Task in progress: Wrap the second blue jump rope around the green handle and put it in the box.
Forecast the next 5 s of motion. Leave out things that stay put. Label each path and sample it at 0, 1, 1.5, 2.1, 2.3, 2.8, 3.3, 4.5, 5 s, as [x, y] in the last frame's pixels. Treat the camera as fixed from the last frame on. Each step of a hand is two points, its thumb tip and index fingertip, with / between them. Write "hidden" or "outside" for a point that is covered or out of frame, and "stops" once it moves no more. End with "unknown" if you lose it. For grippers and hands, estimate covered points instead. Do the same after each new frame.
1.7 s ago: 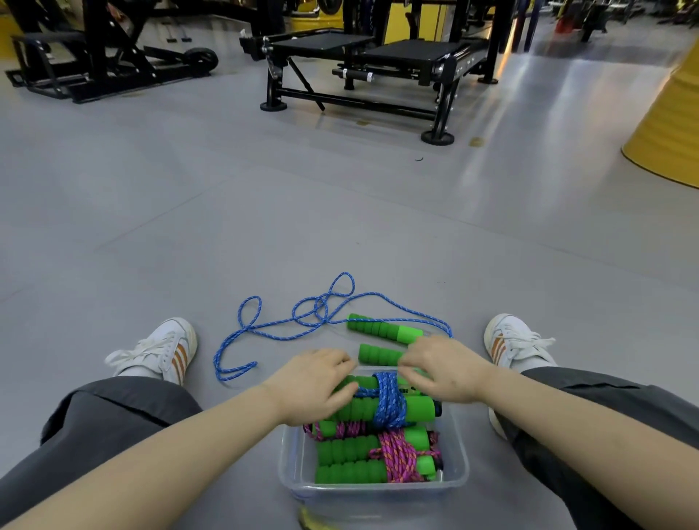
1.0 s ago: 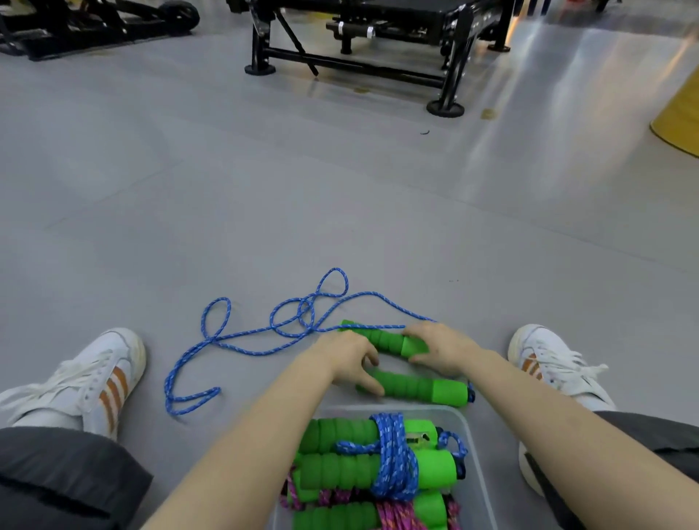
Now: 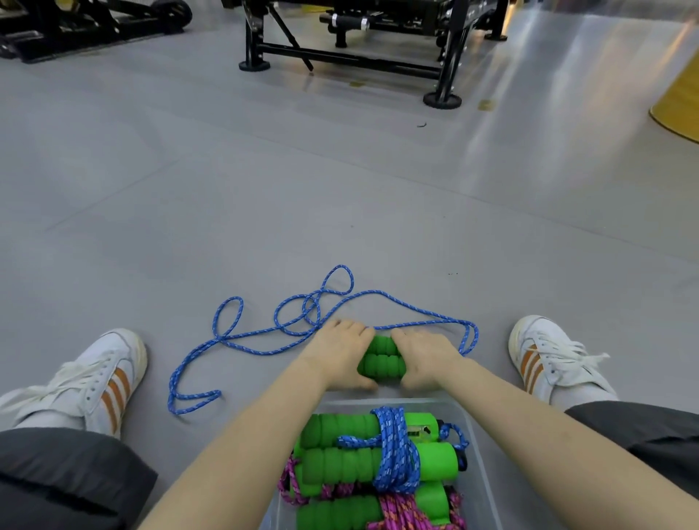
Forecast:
blue jump rope with green handles: [382, 357] [323, 245] [271, 212] [319, 232] [277, 192] [230, 251] [322, 274] [332, 319] [278, 254]
left hand: [377, 377]/[372, 330] [311, 307]/[350, 312] [311, 225]/[310, 255] [267, 322]/[354, 322] [272, 264]/[324, 266] [247, 301]/[261, 297] [265, 353]/[334, 363] [265, 396]/[346, 419] [283, 299]/[309, 301]
right hand: [400, 375]/[397, 347] [421, 224]/[359, 101] [390, 264]/[355, 264] [359, 252]/[346, 288] [308, 275]/[319, 291] [388, 172]/[352, 184] [379, 266]/[367, 280] [381, 283]/[363, 294] [360, 328]/[342, 339]

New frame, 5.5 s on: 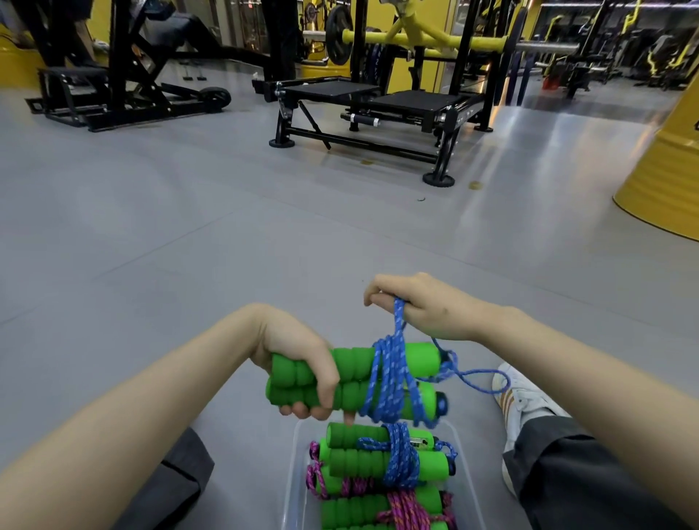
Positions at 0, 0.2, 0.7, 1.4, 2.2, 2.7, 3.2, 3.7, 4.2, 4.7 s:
blue jump rope with green handles: [360, 380] [378, 321] [336, 311] [380, 306] [323, 274] [323, 286] [353, 301] [368, 310] [381, 302] [380, 332]
left hand: [331, 407]/[350, 423] [348, 354]/[384, 371] [336, 345]/[339, 345] [364, 349]/[393, 355] [329, 297]/[341, 299] [332, 304]/[338, 310] [358, 329]/[361, 333] [373, 344]/[381, 347] [378, 329]/[405, 337] [356, 355]/[388, 384]
right hand: [374, 295]/[367, 301] [418, 324]/[405, 325] [398, 325]/[395, 337] [386, 340]/[393, 368] [397, 275]/[397, 289] [420, 284]/[418, 282] [382, 273]/[381, 265] [409, 335]/[402, 331] [412, 320]/[429, 318] [416, 303]/[385, 260]

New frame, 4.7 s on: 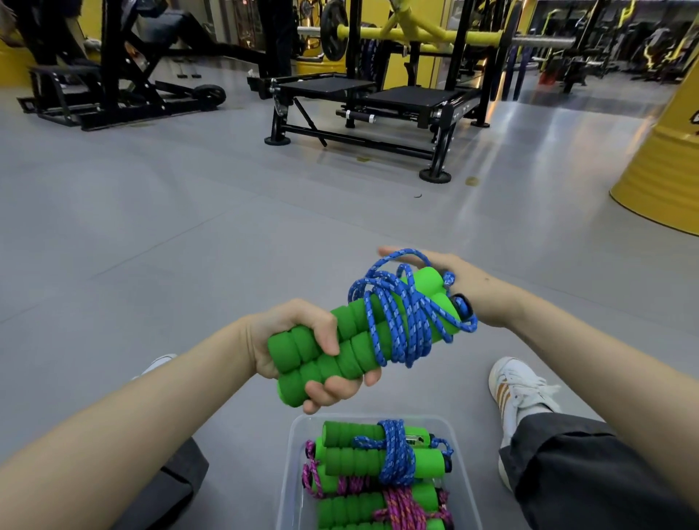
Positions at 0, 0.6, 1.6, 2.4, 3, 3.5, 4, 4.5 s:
blue jump rope with green handles: [371, 330] [326, 251] [369, 358] [310, 245] [326, 256] [340, 262] [339, 271] [367, 295]
left hand: [347, 354]/[379, 383] [330, 273]/[355, 275] [334, 393]/[362, 411] [314, 278]/[335, 280] [328, 281]/[353, 279] [354, 280]/[375, 275] [357, 293]/[371, 288] [369, 346]/[356, 310]
right hand: [409, 300]/[377, 257] [361, 314]/[368, 323] [369, 271]/[351, 274] [355, 262]/[353, 280] [357, 275]/[352, 279] [371, 258]/[370, 262] [361, 277]/[366, 269] [356, 309]/[349, 307]

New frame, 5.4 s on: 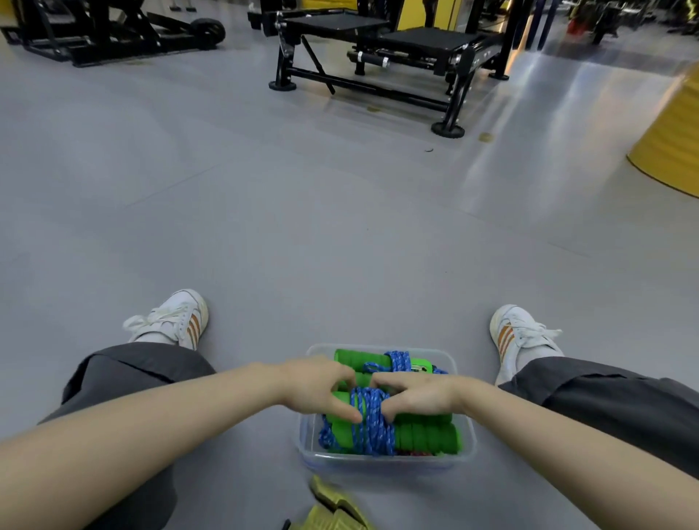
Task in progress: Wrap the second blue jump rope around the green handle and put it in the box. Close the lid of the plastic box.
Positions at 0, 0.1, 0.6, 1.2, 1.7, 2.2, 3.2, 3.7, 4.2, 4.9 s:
blue jump rope with green handles: [382, 424] [386, 427] [377, 422] [388, 422] [372, 336] stops
clear plastic box: [387, 410] [387, 410] [387, 410] [387, 410] [387, 410] [387, 329] [376, 334] stops
clear plastic lid with blue rim: hidden hidden hidden hidden hidden [379, 419] [385, 415] [391, 291] [375, 286] [377, 321]
left hand: [365, 415]/[356, 386] [364, 417]/[353, 392] [367, 405]/[325, 421] [388, 414]/[384, 354] [342, 359]/[323, 314] [316, 319]/[319, 313] [307, 398]/[299, 402] [286, 312]/[300, 315] [311, 283]/[294, 297] [320, 315]/[326, 326]
right hand: [378, 418]/[369, 403] [378, 419]/[368, 404] [409, 402]/[399, 375] [412, 396]/[409, 359] [451, 371]/[462, 359] [461, 306]/[457, 322] [450, 388]/[447, 401] [481, 313]/[464, 310] [430, 287]/[444, 301] [437, 317]/[439, 308]

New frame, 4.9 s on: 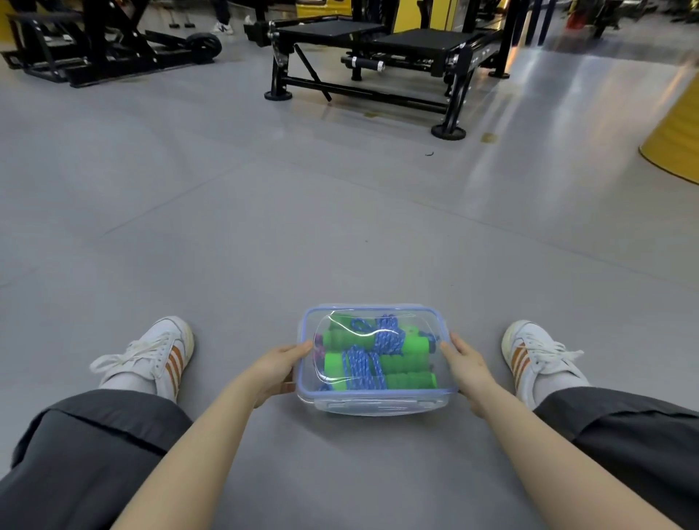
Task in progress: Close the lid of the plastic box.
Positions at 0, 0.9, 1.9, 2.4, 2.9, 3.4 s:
left hand: [313, 345]/[320, 356] [304, 341]/[299, 336] [387, 343]/[371, 304] [391, 334]/[372, 309] [299, 340]/[291, 347] [296, 345]/[303, 364]
right hand: [443, 342]/[444, 330] [447, 344]/[436, 350] [381, 406]/[384, 331] [378, 403]/[402, 356] [437, 349]/[442, 342] [436, 349]/[444, 340]

